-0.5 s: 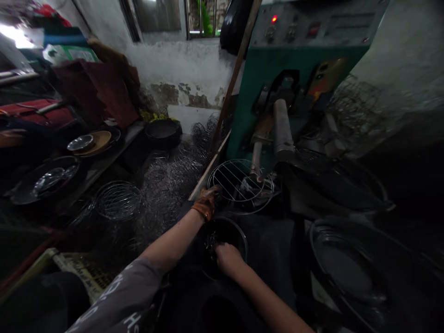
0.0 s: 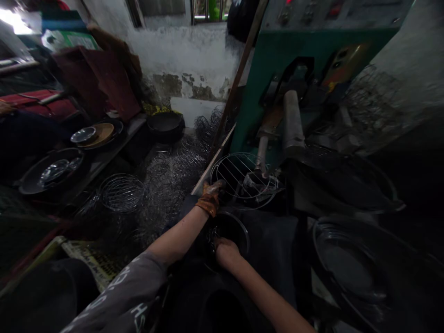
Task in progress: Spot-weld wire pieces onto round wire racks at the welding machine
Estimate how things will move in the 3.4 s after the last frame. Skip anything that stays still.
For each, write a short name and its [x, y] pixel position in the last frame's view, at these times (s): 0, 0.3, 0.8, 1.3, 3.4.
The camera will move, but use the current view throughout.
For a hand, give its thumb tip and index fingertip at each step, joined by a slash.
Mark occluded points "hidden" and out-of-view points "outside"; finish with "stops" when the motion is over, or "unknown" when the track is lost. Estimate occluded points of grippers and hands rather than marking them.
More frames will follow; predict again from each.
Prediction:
round wire rack: [243, 182] [242, 179] [244, 177] [244, 177] [255, 168]
small bent wire piece: hidden [217, 246] [251, 208] [254, 206] [270, 188]
left hand: [225, 179]/[217, 179] [223, 180]/[216, 179] [226, 180]/[216, 177] [227, 179]/[217, 177] [241, 165]/[231, 163]
right hand: [218, 252]/[213, 252] [219, 248]/[214, 239] [248, 201]/[248, 204] [251, 199]/[251, 202] [267, 187]/[264, 190]

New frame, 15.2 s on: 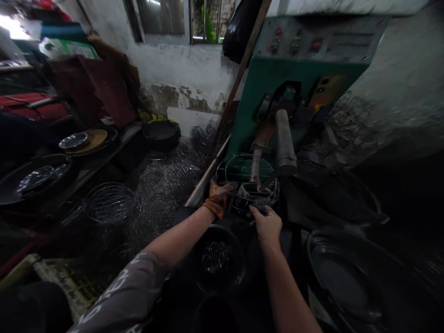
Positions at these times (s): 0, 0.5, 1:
small bent wire piece: [254, 212] [255, 206] [259, 201]
right hand: [248, 203]/[252, 210] [251, 202]/[255, 205] [253, 197]/[257, 201]

